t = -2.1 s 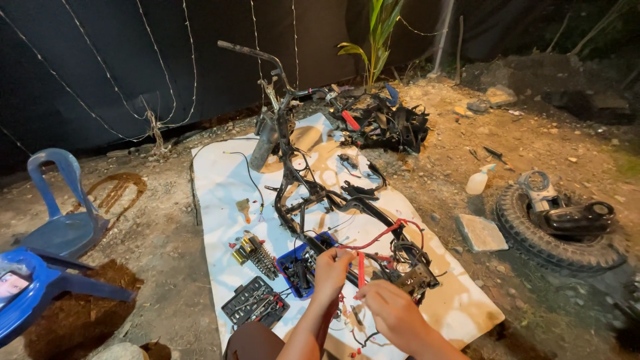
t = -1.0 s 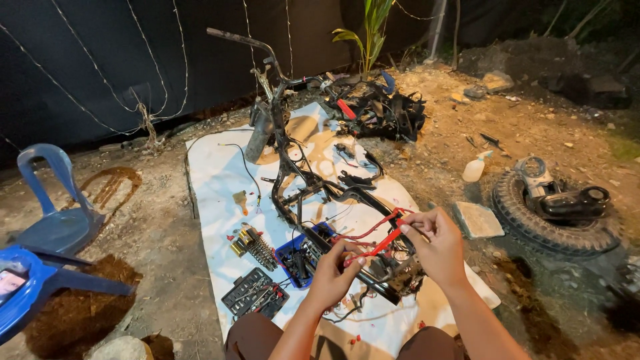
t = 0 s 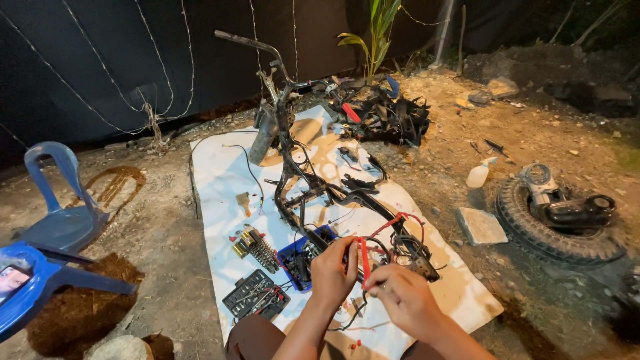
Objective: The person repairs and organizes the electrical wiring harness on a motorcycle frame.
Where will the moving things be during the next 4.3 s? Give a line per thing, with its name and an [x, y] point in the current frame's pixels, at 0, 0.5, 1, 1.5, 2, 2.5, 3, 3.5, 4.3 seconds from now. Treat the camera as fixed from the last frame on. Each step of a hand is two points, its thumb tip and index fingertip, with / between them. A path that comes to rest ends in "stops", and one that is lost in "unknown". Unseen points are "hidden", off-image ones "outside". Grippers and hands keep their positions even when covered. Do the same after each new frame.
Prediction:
red-wrapped wiring harness: [359, 241] [360, 245] [358, 243] [348, 238] [350, 243] [360, 258] [359, 262] stops
strip of red tape: [365, 260] [362, 265] [357, 261] [351, 260] [347, 243] [372, 286] [366, 265] [376, 246] [375, 247]
left hand: [356, 243]/[354, 239] [357, 248]/[358, 249] [349, 242]/[353, 245] [334, 235]/[339, 239] [341, 240]/[344, 240] [358, 264]/[366, 257] [360, 266]/[364, 258] [362, 272]/[361, 264] [363, 275]/[355, 275]
right hand: [372, 288]/[396, 295] [368, 309]/[360, 297] [360, 298]/[356, 282] [351, 320]/[352, 313] [359, 341]/[359, 334] [373, 251]/[356, 269] [369, 255]/[358, 256] [382, 225]/[379, 221] [379, 219]/[381, 213]

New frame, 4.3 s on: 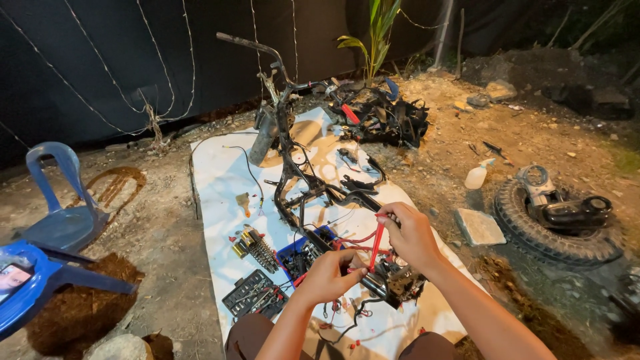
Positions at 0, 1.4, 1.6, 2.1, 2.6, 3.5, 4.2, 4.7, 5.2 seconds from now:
red-wrapped wiring harness: [360, 264] [355, 248] [354, 251] [356, 262] [357, 261] [356, 283] [358, 286] [356, 282] [361, 278]
strip of red tape: [377, 245] [416, 205] [394, 219] [374, 244] [366, 257] [364, 288] [371, 290] [371, 288] [371, 282]
left hand: [365, 274]/[357, 273] [347, 262]/[341, 262] [350, 263]/[342, 261] [365, 270]/[361, 266] [364, 267]/[364, 257] [361, 296]/[357, 295] [361, 295]/[357, 289] [356, 288]/[351, 284] [366, 292]/[362, 281]
right hand: [381, 218]/[382, 212] [401, 235]/[402, 224] [390, 235]/[388, 225] [389, 243]/[381, 236] [377, 261]/[382, 248] [377, 286]/[370, 277] [376, 300]/[377, 296] [374, 293]/[374, 287] [375, 293]/[372, 278]

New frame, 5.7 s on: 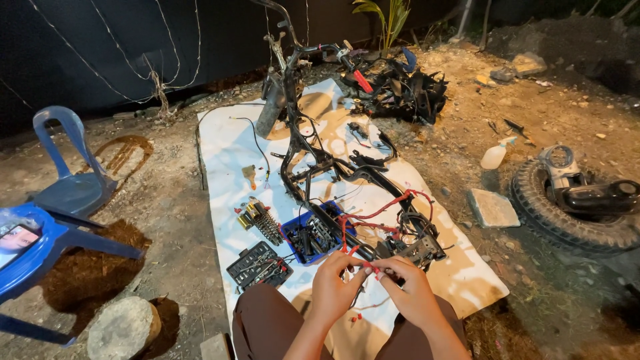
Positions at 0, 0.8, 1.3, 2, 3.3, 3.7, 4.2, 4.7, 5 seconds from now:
red-wrapped wiring harness: [363, 264] [357, 264] [357, 265] [355, 267] [313, 272] [292, 276] [289, 272] [320, 263] [334, 265]
strip of red tape: [374, 269] [365, 268] [367, 268] [364, 268] [314, 277] [319, 243] [249, 239] [177, 235] [177, 235]
left hand: [367, 271]/[362, 265] [363, 269]/[353, 267] [364, 274]/[354, 265] [359, 276]/[355, 269] [317, 278]/[306, 274] [299, 284]/[278, 268] [297, 274]/[282, 263] [320, 272]/[313, 256] [336, 273]/[332, 258]
right hand: [379, 278]/[372, 266] [377, 277]/[370, 268] [371, 274]/[371, 262] [371, 274]/[376, 259] [321, 279]/[321, 274] [327, 236]/[328, 231] [319, 252]/[316, 243] [357, 263]/[348, 254] [354, 270]/[350, 254]

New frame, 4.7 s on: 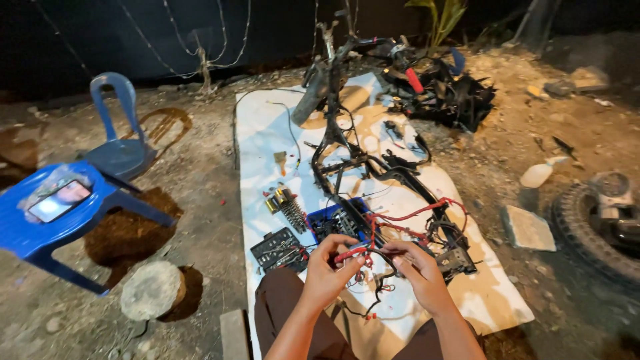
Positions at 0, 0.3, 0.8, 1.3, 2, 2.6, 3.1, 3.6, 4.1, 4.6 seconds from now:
red-wrapped wiring harness: [360, 252] [376, 256] [389, 263] [393, 264] [408, 274] [400, 284] [397, 284] [405, 290] [413, 288] [413, 294]
left hand: [362, 261]/[355, 244] [378, 264]/[375, 249] [392, 269]/[387, 260] [396, 269]/[390, 260] [409, 282]/[403, 275] [402, 301]/[396, 259] [385, 292]/[388, 283] [388, 297]/[395, 292] [389, 281]/[404, 270] [394, 282]/[401, 269]
right hand: [396, 258]/[388, 248] [397, 265]/[395, 248] [408, 267]/[409, 260] [410, 272]/[411, 269] [451, 292]/[480, 250] [420, 297]/[418, 293] [419, 288]/[418, 284] [420, 295]/[410, 289] [420, 287]/[425, 280] [420, 297]/[429, 291]

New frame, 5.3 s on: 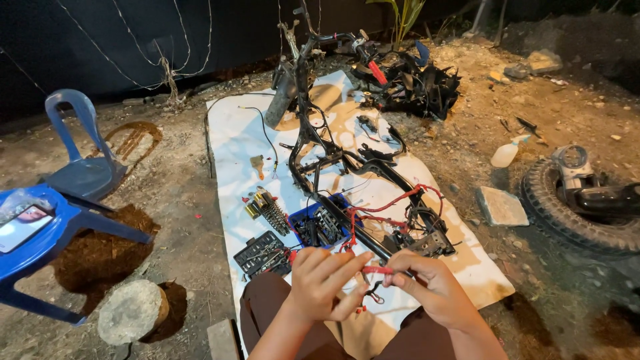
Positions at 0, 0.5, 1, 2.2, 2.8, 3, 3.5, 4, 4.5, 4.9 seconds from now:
red-wrapped wiring harness: [376, 270] [388, 273] [380, 254] [375, 244] [380, 244] [379, 244] [381, 247] [386, 246] [389, 249] [393, 246]
left hand: [363, 280]/[367, 254] [366, 275]/[380, 266] [370, 250]/[378, 231] [380, 260]/[382, 246] [382, 259]/[382, 248] [379, 259]/[380, 249] [377, 246]/[362, 219] [383, 229]/[379, 233] [386, 226]/[382, 238] [390, 229]/[388, 238]
right hand: [394, 282]/[388, 283] [457, 308]/[395, 233] [388, 265]/[386, 265] [375, 242]/[375, 221] [389, 231]/[383, 219] [392, 228]/[385, 215] [394, 229]/[387, 221] [404, 231]/[396, 219] [411, 231]/[402, 226] [411, 228]/[403, 225]

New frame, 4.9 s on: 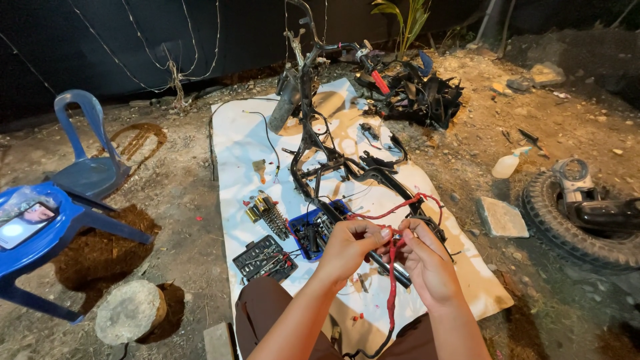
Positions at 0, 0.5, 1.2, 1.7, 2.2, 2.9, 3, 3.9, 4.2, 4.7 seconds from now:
red-wrapped wiring harness: [392, 250] [387, 250] [386, 252] [397, 261] [402, 263] [389, 256] [388, 257] [385, 263] [386, 266] [387, 268]
left hand: [389, 233]/[388, 242] [379, 230]/[383, 240] [384, 247]/[380, 239] [395, 266]/[396, 254] [399, 269]/[398, 256] [389, 244]/[381, 241] [388, 243]/[378, 241] [374, 243]/[373, 243] [371, 241]/[372, 243] [386, 251]/[376, 250]
right hand: [410, 232]/[402, 230] [408, 235]/[399, 231] [394, 261]/[399, 237] [411, 259]/[415, 244] [411, 267]/[418, 257] [411, 263]/[406, 234] [406, 260]/[399, 236] [397, 262]/[402, 251] [403, 266]/[409, 257] [390, 276]/[404, 265]

